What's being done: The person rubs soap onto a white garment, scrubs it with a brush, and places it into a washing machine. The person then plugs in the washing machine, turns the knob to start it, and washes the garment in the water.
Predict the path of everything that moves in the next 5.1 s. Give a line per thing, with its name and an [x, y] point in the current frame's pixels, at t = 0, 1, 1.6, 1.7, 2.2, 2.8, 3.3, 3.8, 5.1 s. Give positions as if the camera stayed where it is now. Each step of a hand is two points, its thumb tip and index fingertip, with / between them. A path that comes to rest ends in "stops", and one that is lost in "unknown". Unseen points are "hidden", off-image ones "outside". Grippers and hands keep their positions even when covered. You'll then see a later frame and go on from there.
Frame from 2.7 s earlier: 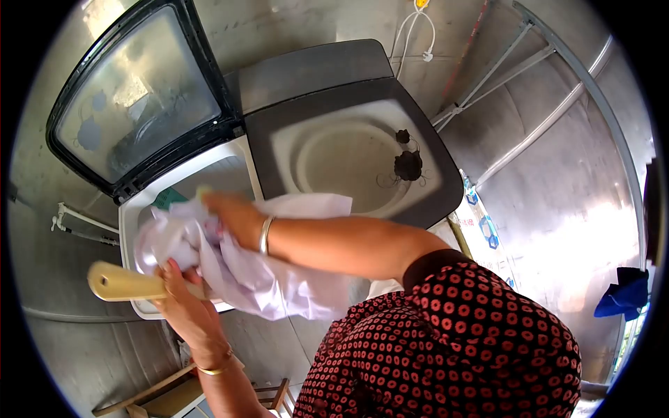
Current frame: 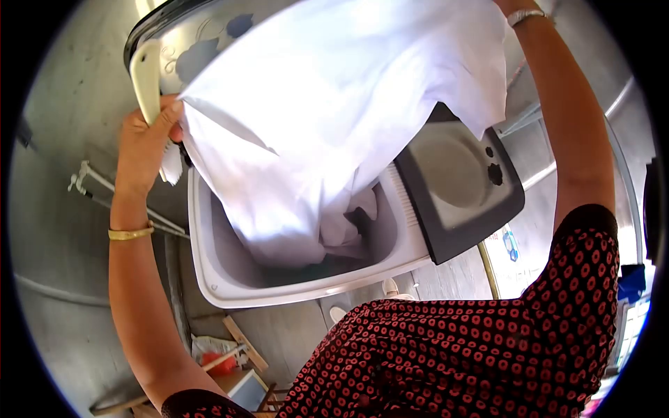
white garment: hidden [413, 172] [379, 162] [377, 156] [373, 153] [410, 163] [409, 168] [417, 188] [393, 127]
cream long-handled scrub brush: hidden [336, 167] [235, 116] [226, 106] [219, 98] [263, 102] [275, 103] [297, 212] [267, 72]
pale green soap bar: hidden [540, 114] [543, 99] [542, 94] [540, 101] [438, 154] [443, 121] [468, 151] [563, 25]

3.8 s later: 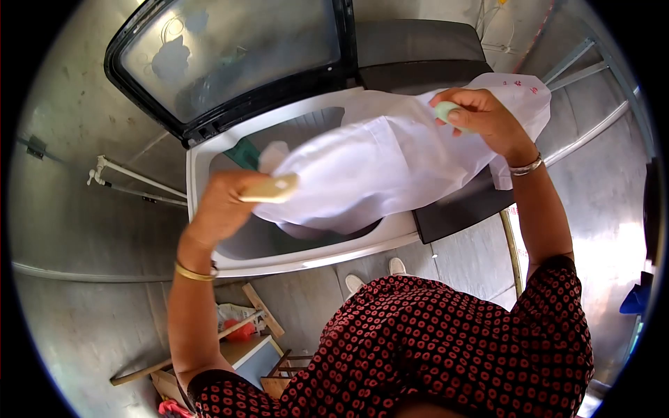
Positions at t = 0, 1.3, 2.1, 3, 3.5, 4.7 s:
white garment: [382, 162] [339, 95] [459, 110] [361, 135] [404, 176] [415, 164]
cream long-handled scrub brush: [254, 192] [200, 68] [343, 136] [217, 178] [321, 145] [294, 64]
pale green soap bar: [452, 115] hidden hidden [573, 26] [550, 207] [534, 208]
left hand: [265, 189]/[268, 184] [218, 78]/[218, 73] [349, 154]/[346, 137] [227, 183]/[227, 181] [321, 154]/[317, 152] [301, 79]/[295, 73]

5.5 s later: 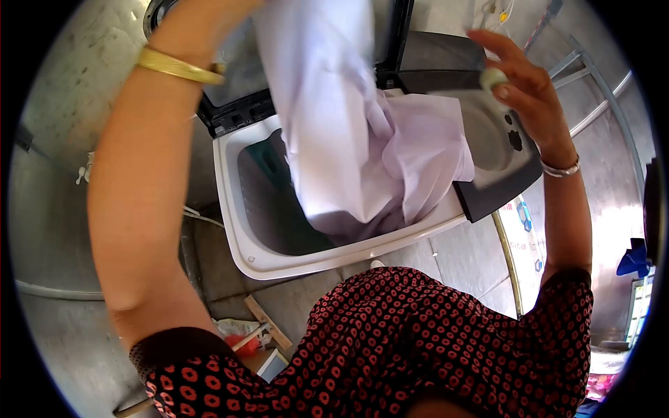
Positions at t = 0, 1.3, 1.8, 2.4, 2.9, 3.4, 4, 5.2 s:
white garment: [355, 141] [441, 155] [383, 146] [358, 137] [436, 181] [439, 177] [353, 180] hidden
cream long-handled scrub brush: hidden [356, 176] [203, 131] [153, 184] [337, 259] [321, 207] [192, 201] outside
pale green soap bar: [493, 82] [582, 107] [539, 111] [520, 51] [555, 188] [519, 192] [420, 201] [260, 384]
left hand: outside [355, 189]/[355, 180] [228, 125]/[228, 127] [184, 169]/[182, 168] [350, 251]/[349, 252] [316, 196]/[317, 191] [222, 175]/[222, 161] outside
right hand: [491, 94]/[477, 79] [590, 101]/[578, 88] [540, 101]/[533, 100] [520, 45]/[520, 55] [560, 173]/[556, 167] [549, 174]/[541, 167] [418, 206]/[412, 206] [249, 381]/[257, 380]

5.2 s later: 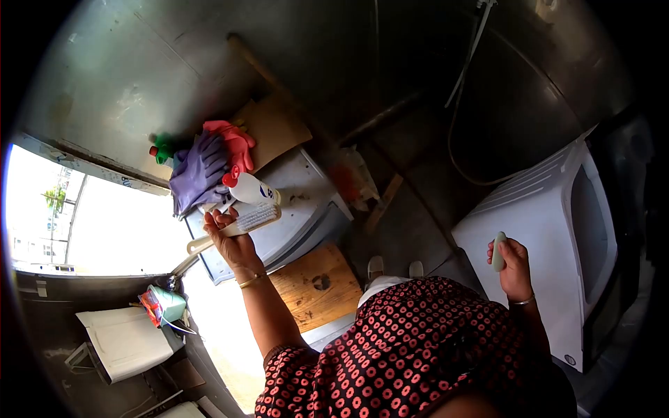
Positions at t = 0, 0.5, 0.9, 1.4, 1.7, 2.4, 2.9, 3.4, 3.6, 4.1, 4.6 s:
cream long-handled scrub brush: [235, 228] [235, 241] [234, 231] [242, 223] [242, 223] [242, 223] [242, 223] [242, 223] [242, 223] [242, 223] hidden
pale green soap bar: [499, 251] [482, 238] [489, 236] [481, 230] [472, 221] [479, 216] [479, 211] [529, 201] [554, 183] [532, 168] [461, 178]
white bottle with red cap: [252, 189] [252, 189] [252, 189] [252, 189] [252, 189] [252, 189] [252, 190] [292, 162] [337, 141] [360, 145] [339, 134]
left hand: [205, 228]/[210, 216] [212, 240]/[218, 232] [210, 228]/[218, 220] [210, 191]/[192, 200] [238, 164]/[205, 163] [225, 170]/[213, 161] [234, 182]/[223, 167] [276, 142]/[267, 132] [325, 121]/[317, 111] [360, 129]/[356, 125] [338, 124]/[335, 124]
right hand: [504, 240]/[494, 246] [483, 228]/[477, 232] [492, 227]/[484, 232] [483, 219]/[476, 226] [474, 210]/[466, 217] [483, 205]/[474, 211] [483, 201]/[474, 206] [529, 195]/[524, 198] [552, 183]/[551, 180] [529, 168]/[530, 168] [461, 176]/[458, 179]

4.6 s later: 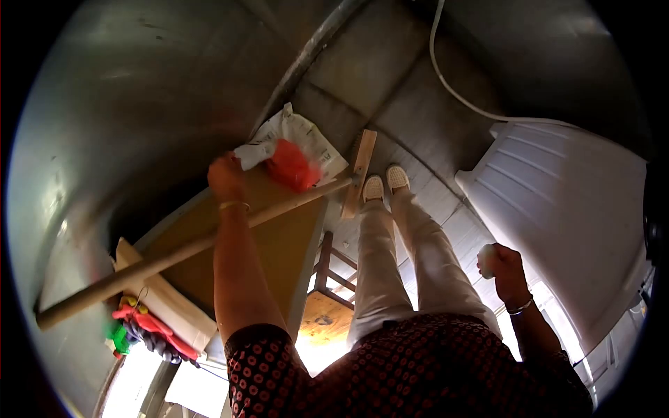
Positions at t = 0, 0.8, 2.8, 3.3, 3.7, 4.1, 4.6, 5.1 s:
pale green soap bar: [487, 260] [467, 218] hidden hidden hidden hidden hidden hidden
large translucent wash tub lid: hidden hidden hidden hidden hidden hidden [612, 268] [617, 291]
left hand: [237, 157]/[233, 157] [254, 157]/[252, 156] [214, 244]/[213, 232] unknown
right hand: [487, 258]/[482, 258] [467, 216]/[464, 220] [558, 372]/[576, 358] unknown

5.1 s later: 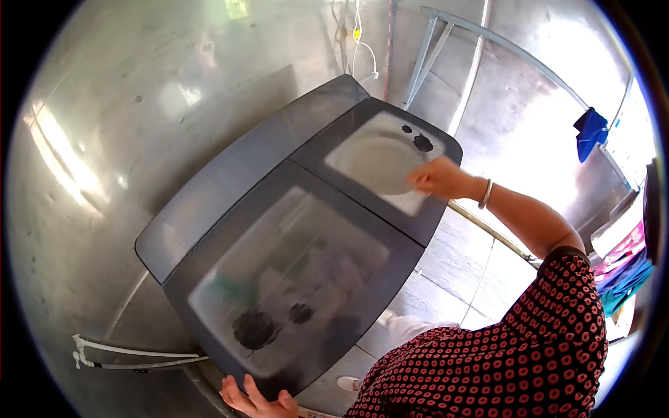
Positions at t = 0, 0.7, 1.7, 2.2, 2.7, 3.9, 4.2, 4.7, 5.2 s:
long dark control panel cover: [243, 167] [243, 167] [253, 119] [283, 97] stops
white power plug with cord: [375, 74] [375, 74] [375, 74] [378, 78] [380, 81] outside outside outside outside
left hand: [282, 392]/[245, 376] [416, 217]/[394, 214] [412, 211]/[393, 213] [416, 209]/[397, 215] [436, 153]/[424, 154] [435, 149]/[428, 148] [434, 150]/[428, 149] stops
right hand: [415, 187]/[411, 183] [375, 80]/[370, 85] [352, 50]/[344, 54] [371, 67]/[368, 67] [379, 71]/[375, 71] outside outside outside outside

